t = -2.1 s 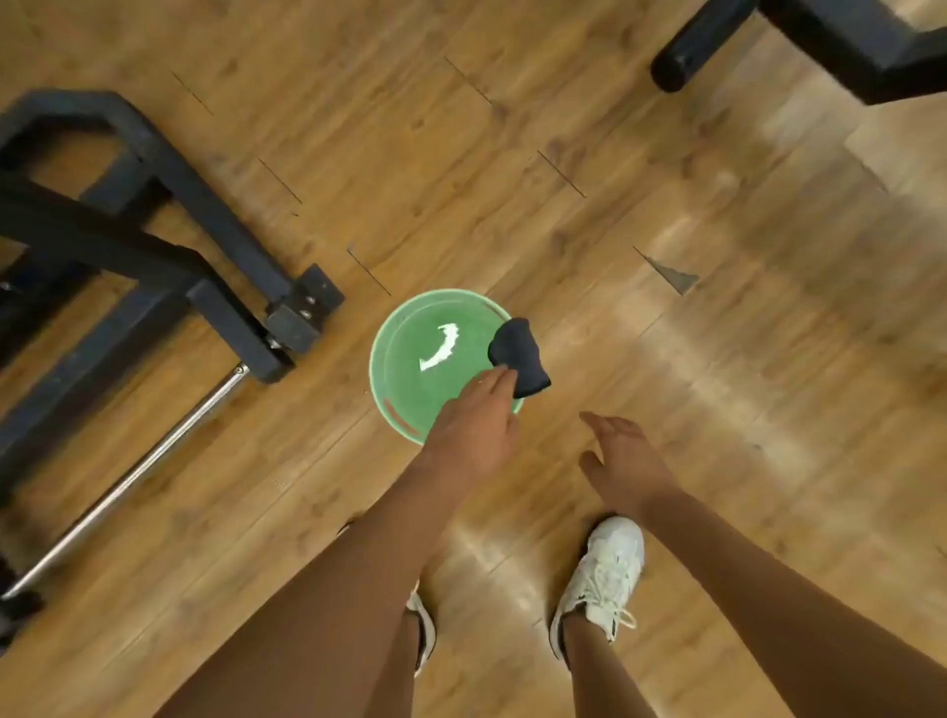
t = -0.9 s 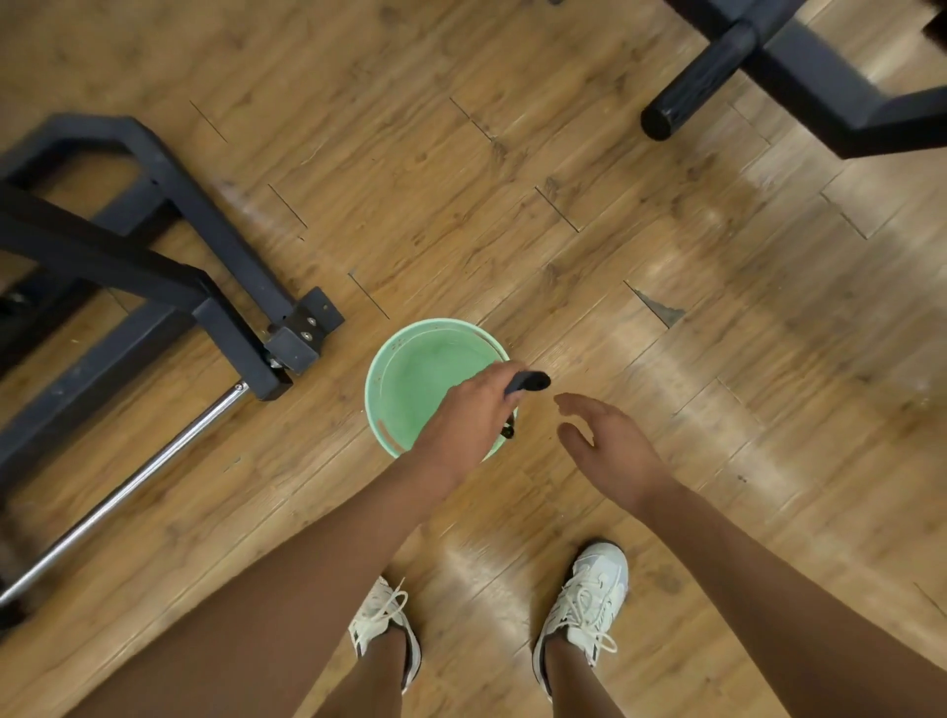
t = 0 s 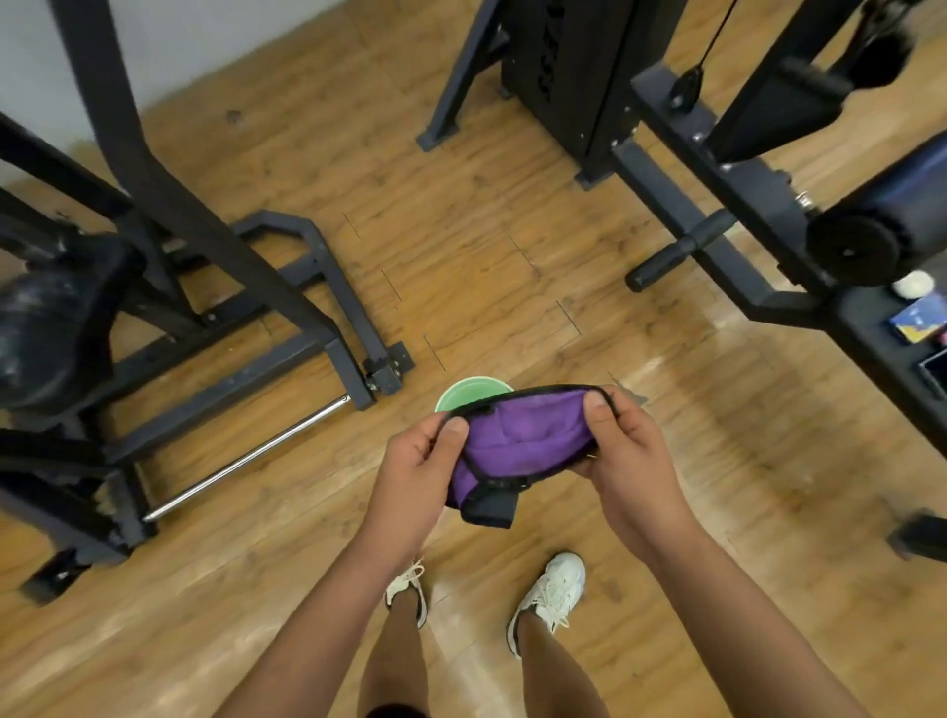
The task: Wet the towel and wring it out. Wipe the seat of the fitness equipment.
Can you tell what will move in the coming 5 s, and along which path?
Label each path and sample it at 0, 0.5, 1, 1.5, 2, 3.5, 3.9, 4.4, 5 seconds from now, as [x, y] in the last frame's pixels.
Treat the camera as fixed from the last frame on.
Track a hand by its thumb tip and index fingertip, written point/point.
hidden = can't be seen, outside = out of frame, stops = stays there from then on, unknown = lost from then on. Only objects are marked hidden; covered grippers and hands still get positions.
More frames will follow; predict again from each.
purple and black towel: [521, 444] [524, 448] [524, 567] [348, 704] outside outside outside outside outside
left hand: [458, 417]/[485, 420] [484, 451]/[486, 447] [388, 567]/[385, 558] [136, 564]/[183, 561] outside outside outside outside outside
right hand: [585, 397]/[560, 404] [563, 357]/[538, 390] [584, 430]/[595, 478] [533, 547]/[469, 336] [209, 606]/[111, 496] outside outside outside outside

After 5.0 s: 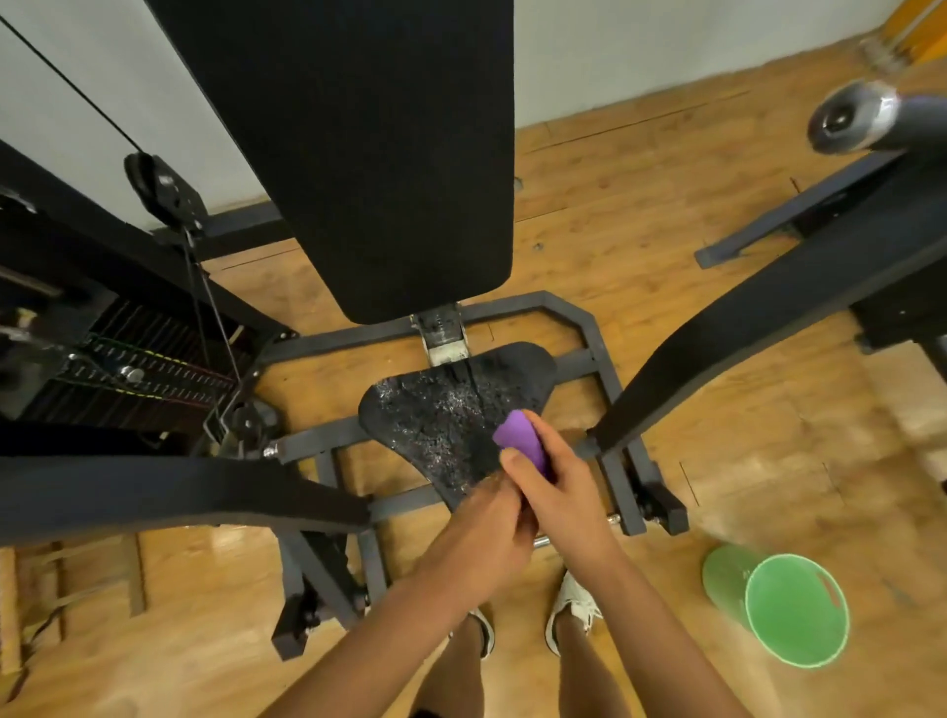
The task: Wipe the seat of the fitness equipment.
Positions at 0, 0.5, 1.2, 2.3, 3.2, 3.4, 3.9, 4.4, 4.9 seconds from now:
purple and black towel: [521, 446] [571, 376] [534, 349] [541, 365] [538, 348] [535, 391] [531, 377] [517, 350] [519, 337]
left hand: [536, 504]/[536, 463] [456, 405]/[439, 377] stops
right hand: [507, 450]/[516, 411] [566, 375]/[569, 349] [526, 345]/[525, 328] [535, 371]/[546, 346] [536, 348]/[540, 329] [535, 400]/[537, 373] [537, 387]/[529, 361] [521, 355]/[512, 334] [526, 346]/[518, 323]

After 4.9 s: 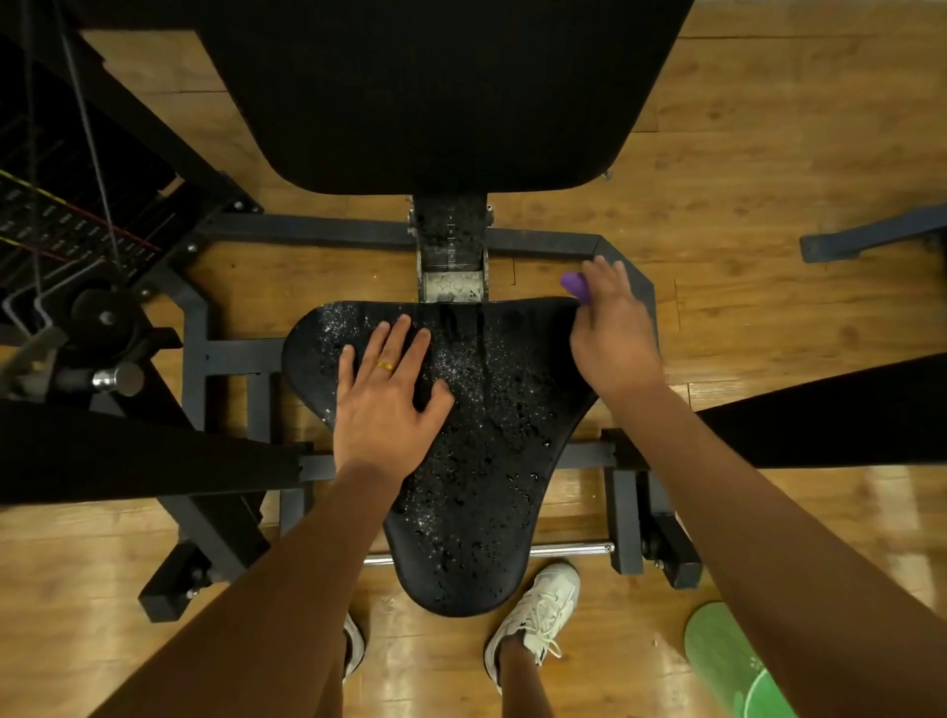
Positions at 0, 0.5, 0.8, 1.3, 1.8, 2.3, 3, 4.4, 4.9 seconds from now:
purple and black towel: [580, 290] [564, 336] [559, 297] [554, 345] [547, 392] [536, 354] [520, 441] [480, 543] [521, 318]
left hand: [437, 377]/[419, 330] [438, 378]/[420, 331] [439, 376]/[421, 329] [437, 375]/[419, 327] [438, 378]/[420, 331] [434, 375]/[418, 327] [436, 377]/[420, 330] [378, 341]/[345, 299] [379, 337]/[346, 298]
right hand: [588, 308]/[584, 265] [558, 349]/[565, 310] [556, 295]/[562, 268] [563, 355]/[559, 319] [552, 409]/[550, 368] [545, 370]/[547, 333] [523, 457]/[534, 415] [481, 558]/[496, 506] [530, 331]/[532, 303]

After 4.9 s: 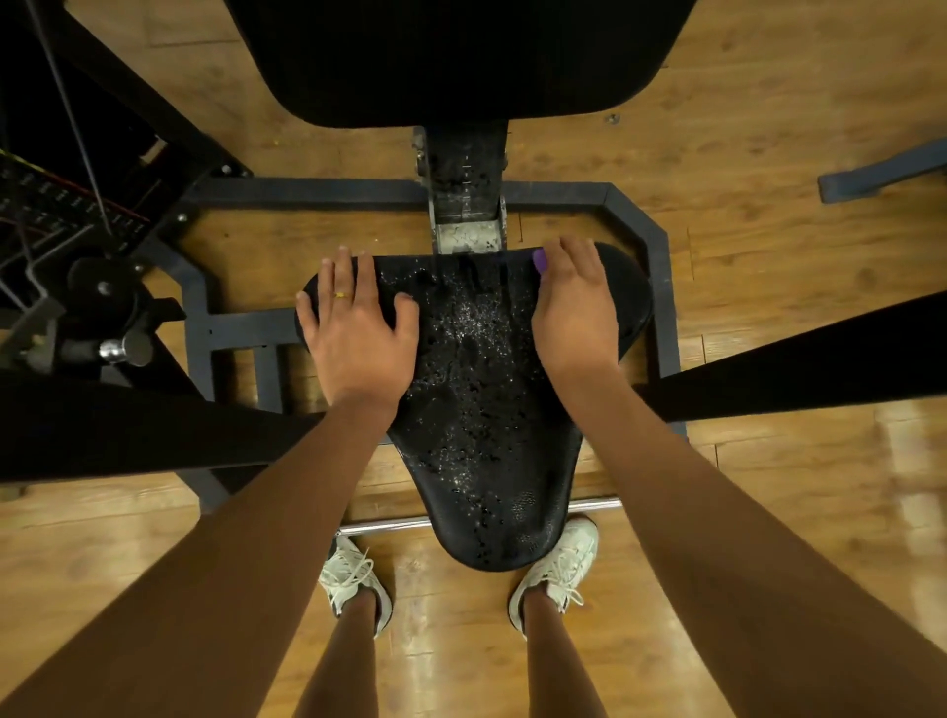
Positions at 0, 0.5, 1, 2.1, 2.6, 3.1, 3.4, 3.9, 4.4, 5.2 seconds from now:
purple and black towel: [545, 265] [544, 243] [540, 343] [510, 506] [524, 268] [528, 288] [507, 465] [494, 464] [530, 300] [503, 286]
right hand: [556, 277]/[555, 248] [554, 253]/[555, 219] [548, 353]/[556, 313] [513, 521]/[512, 469] [535, 274]/[527, 253] [535, 298]/[533, 269] [519, 485]/[510, 436] [506, 489]/[502, 436] [538, 310]/[539, 276] [514, 296]/[511, 268]

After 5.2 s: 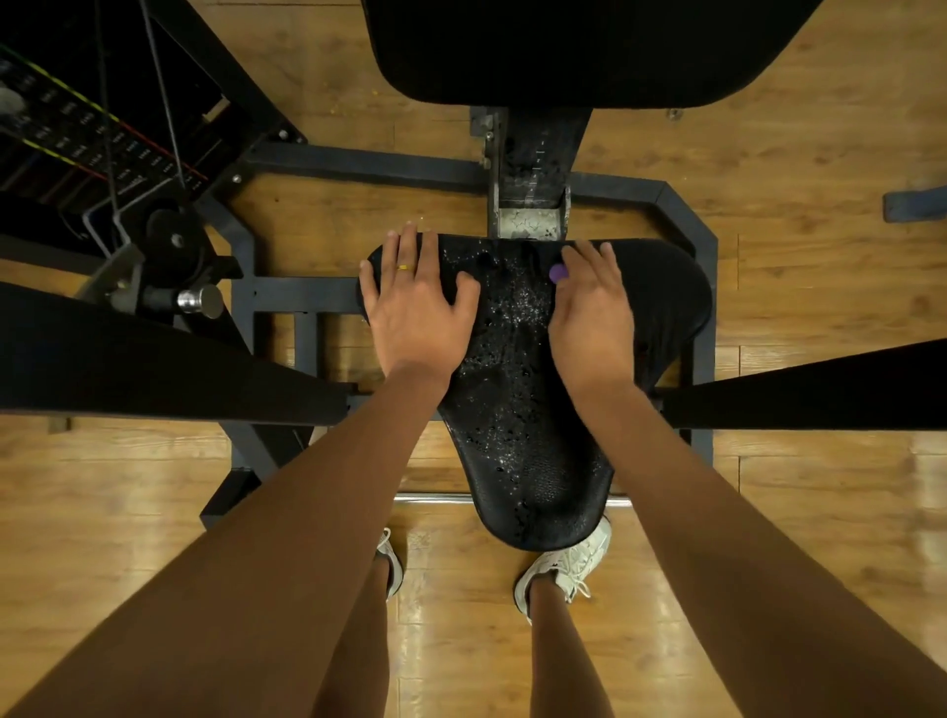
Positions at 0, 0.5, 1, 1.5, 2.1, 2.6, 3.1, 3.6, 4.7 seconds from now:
purple and black towel: [562, 277] [531, 387] [493, 494] [512, 484] [508, 456] [488, 395] [385, 242] [390, 299] [397, 265]
left hand: [457, 272]/[422, 232] [458, 267]/[423, 227] [459, 271]/[426, 231] [458, 274]/[424, 231] [520, 440]/[467, 389] [497, 390]/[456, 347] [400, 243]/[398, 230] [397, 306]/[380, 258] [398, 276]/[378, 239]
right hand: [573, 288]/[572, 260] [539, 401]/[543, 363] [513, 527]/[503, 469] [535, 521]/[525, 455] [634, 338]/[657, 299] [606, 288]/[641, 250] stops

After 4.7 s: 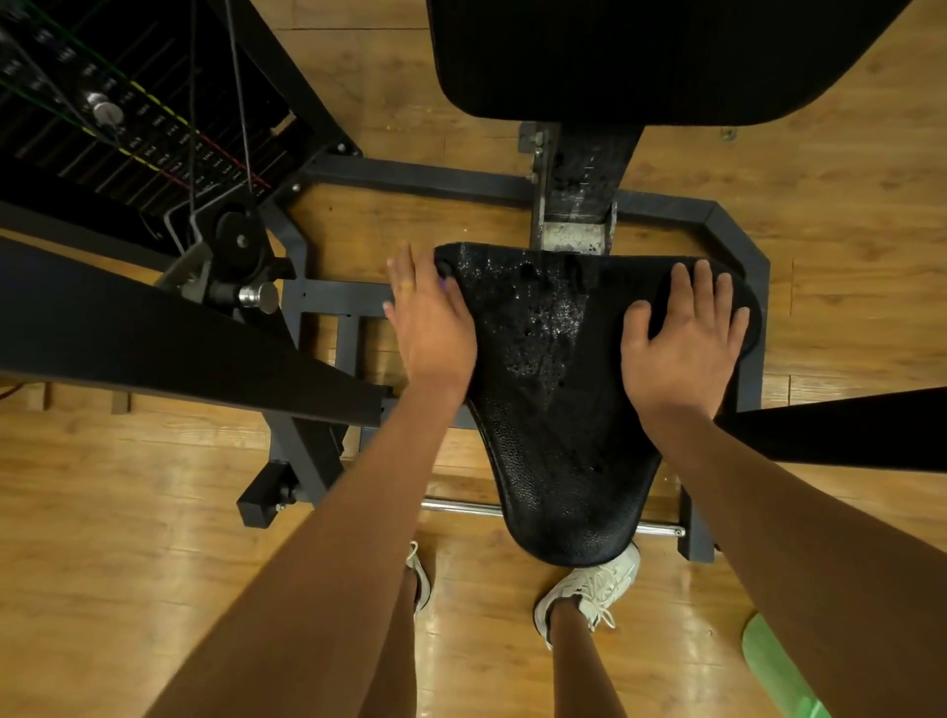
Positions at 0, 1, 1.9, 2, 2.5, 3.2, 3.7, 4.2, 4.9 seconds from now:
purple and black towel: [442, 272] [447, 247] [628, 257] [636, 254] [469, 243] [440, 270] [587, 275] [473, 260] [509, 376]
left hand: [443, 283]/[426, 246] [461, 255]/[482, 228] [622, 273]/[660, 257] [634, 274]/[674, 257] [472, 264]/[516, 241] [443, 284]/[478, 251] [574, 282]/[622, 256] [464, 276]/[468, 230] [481, 416]/[494, 342]

